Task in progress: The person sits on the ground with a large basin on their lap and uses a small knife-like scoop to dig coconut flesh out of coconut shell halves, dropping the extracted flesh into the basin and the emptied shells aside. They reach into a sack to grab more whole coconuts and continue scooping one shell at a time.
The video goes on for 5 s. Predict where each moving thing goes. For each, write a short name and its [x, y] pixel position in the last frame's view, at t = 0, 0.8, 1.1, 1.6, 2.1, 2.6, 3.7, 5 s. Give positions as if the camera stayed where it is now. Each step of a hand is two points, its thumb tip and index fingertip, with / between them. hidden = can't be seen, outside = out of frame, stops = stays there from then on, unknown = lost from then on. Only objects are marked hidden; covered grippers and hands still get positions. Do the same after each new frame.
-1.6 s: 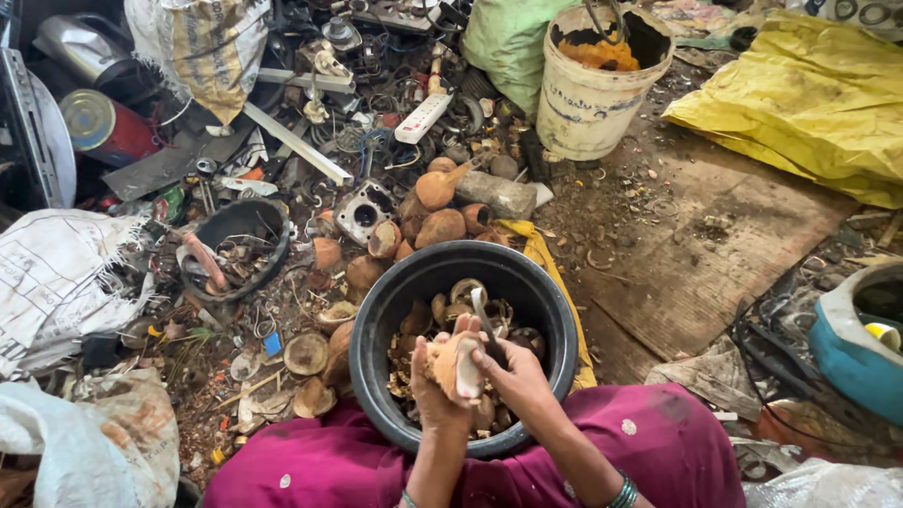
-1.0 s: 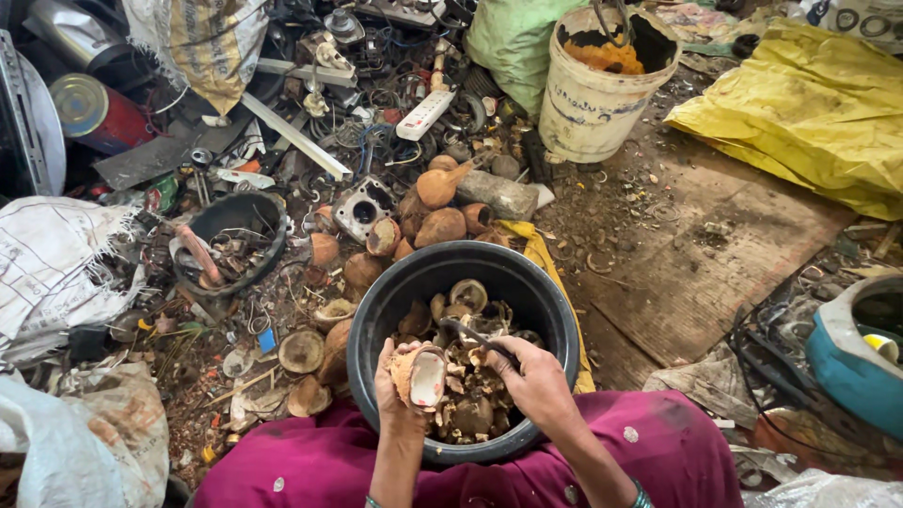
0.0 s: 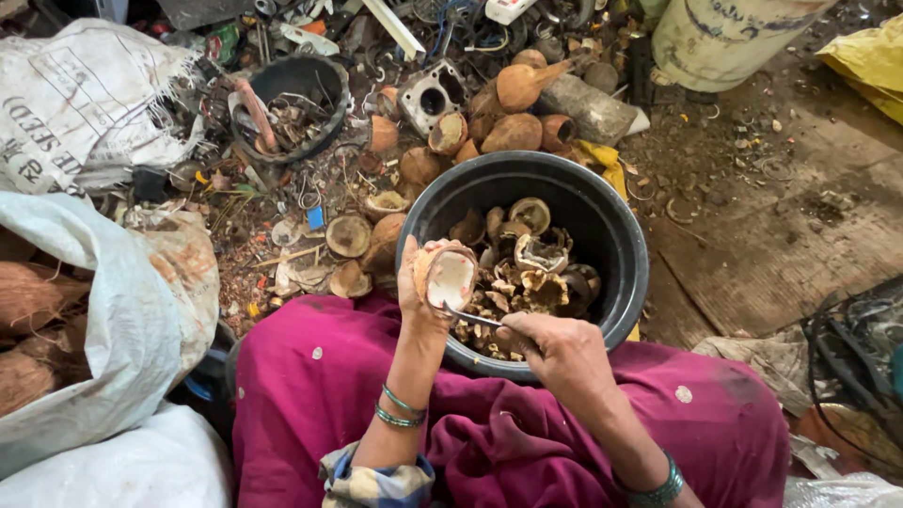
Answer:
shallow brown coconut shell half: [444, 278] [440, 282] [440, 272] [432, 268] [353, 238] [34, 216] hidden hidden
small metal scooping knife: [480, 320] [489, 321] [490, 311] [510, 297] [540, 263] [536, 266] [566, 298] [569, 281]
white cup-shaped coconut flesh piece: [450, 279] [455, 284] [457, 275] [481, 267] [462, 272] stops
deep coconut shell with dark interior: [382, 135] [382, 135] [382, 135] [382, 135] [382, 135] [382, 135] [382, 135] [388, 211]
left hand: [409, 238]/[426, 251] [405, 241]/[423, 255] [399, 236]/[420, 245] [403, 230]/[414, 242] [277, 208]/[312, 215] [58, 160]/[9, 172] [381, 206]/[362, 173] [378, 238]/[390, 229]
right hand: [512, 340]/[504, 320] [518, 336]/[504, 325] [518, 330]/[505, 317] [533, 309]/[542, 311] [556, 275]/[566, 266] [552, 276]/[562, 268] [574, 316]/[583, 307] [566, 296]/[574, 289]

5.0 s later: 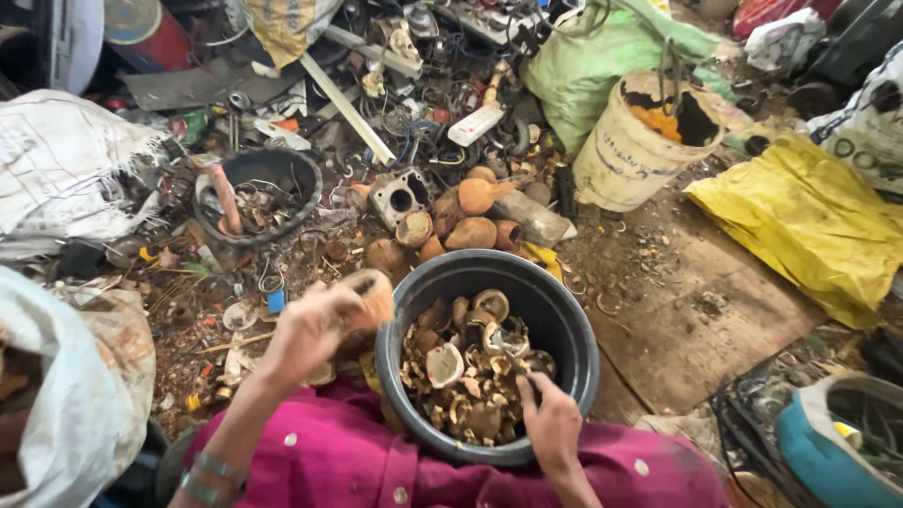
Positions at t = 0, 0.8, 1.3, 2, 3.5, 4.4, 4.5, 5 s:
small metal scooping knife: [519, 367] [542, 337] [495, 352] [494, 375] hidden [464, 404] [461, 402] [473, 381]
deep coconut shell with dark interior: [364, 299] [524, 332] [467, 362] [433, 355] [440, 380] [449, 374] [446, 372] [435, 360]
left hand: [350, 324]/[364, 316] [502, 309]/[475, 261] [441, 330]/[482, 328] [390, 331]/[437, 327] [401, 332]/[439, 348] [429, 345]/[442, 339] [426, 346]/[439, 341] [415, 331]/[424, 327]
right hand: [518, 380]/[523, 375] [539, 348]/[524, 339] [492, 377]/[488, 350] [513, 397]/[515, 380] [500, 430]/[479, 418] [506, 425]/[487, 404] [501, 423]/[484, 404] [501, 400]/[493, 390]

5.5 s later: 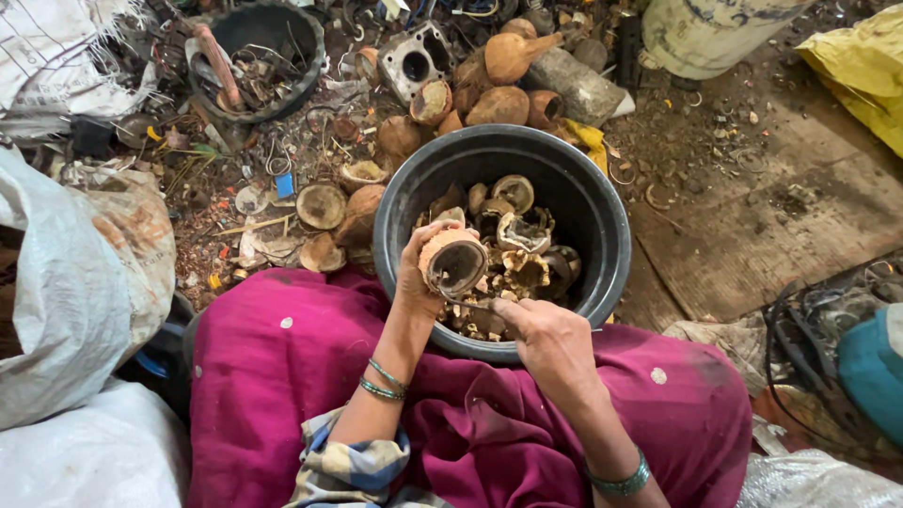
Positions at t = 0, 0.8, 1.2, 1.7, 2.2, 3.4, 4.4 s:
deep coconut shell with dark interior: [453, 262] [470, 273] [464, 264] [441, 260] [457, 272] stops
left hand: [432, 225]/[456, 225] [462, 241]/[479, 241] [461, 235]/[468, 233] [424, 221]/[442, 225] [447, 225]/[468, 239] [446, 220]/[461, 230] [437, 213]/[459, 218]
right hand: [515, 328]/[496, 307] [518, 328]/[505, 323] [519, 324]/[502, 313] [530, 319]/[509, 299] [528, 326]/[505, 308] [500, 320]/[495, 298] [522, 324]/[506, 305]

